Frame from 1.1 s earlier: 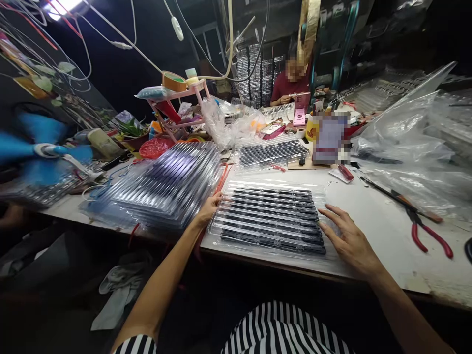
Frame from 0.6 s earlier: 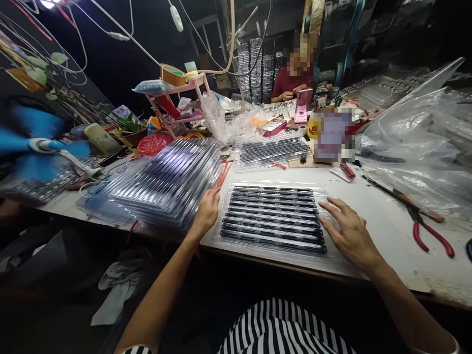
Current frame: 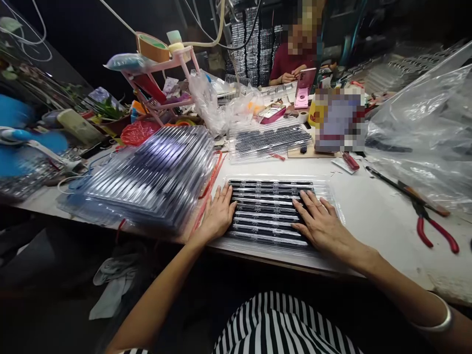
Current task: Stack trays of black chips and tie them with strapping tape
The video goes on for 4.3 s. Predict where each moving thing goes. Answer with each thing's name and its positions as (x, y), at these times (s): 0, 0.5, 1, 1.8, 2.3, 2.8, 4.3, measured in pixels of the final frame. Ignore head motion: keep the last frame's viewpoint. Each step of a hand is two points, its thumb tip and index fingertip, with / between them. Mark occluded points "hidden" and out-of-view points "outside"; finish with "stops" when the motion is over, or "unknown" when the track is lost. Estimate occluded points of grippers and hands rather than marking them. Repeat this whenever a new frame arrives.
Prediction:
clear tray of black chips: (270, 213) (280, 227) (288, 261) (282, 214) (281, 217) (280, 215) (271, 213)
clear plastic tray: hidden hidden hidden (281, 211) (281, 214) (216, 128) (149, 168)
left hand: (235, 202)/(231, 186) (220, 226)/(230, 209) (214, 245)/(227, 231) (232, 189)/(226, 198) (223, 210)/(226, 202) (184, 194)/(175, 179) (213, 211)/(219, 198)
right hand: (294, 222)/(293, 201) (341, 218)/(328, 201) (369, 281)/(355, 247) (328, 189)/(340, 206) (344, 224)/(343, 210) (352, 206)/(338, 186) (304, 208)/(302, 190)

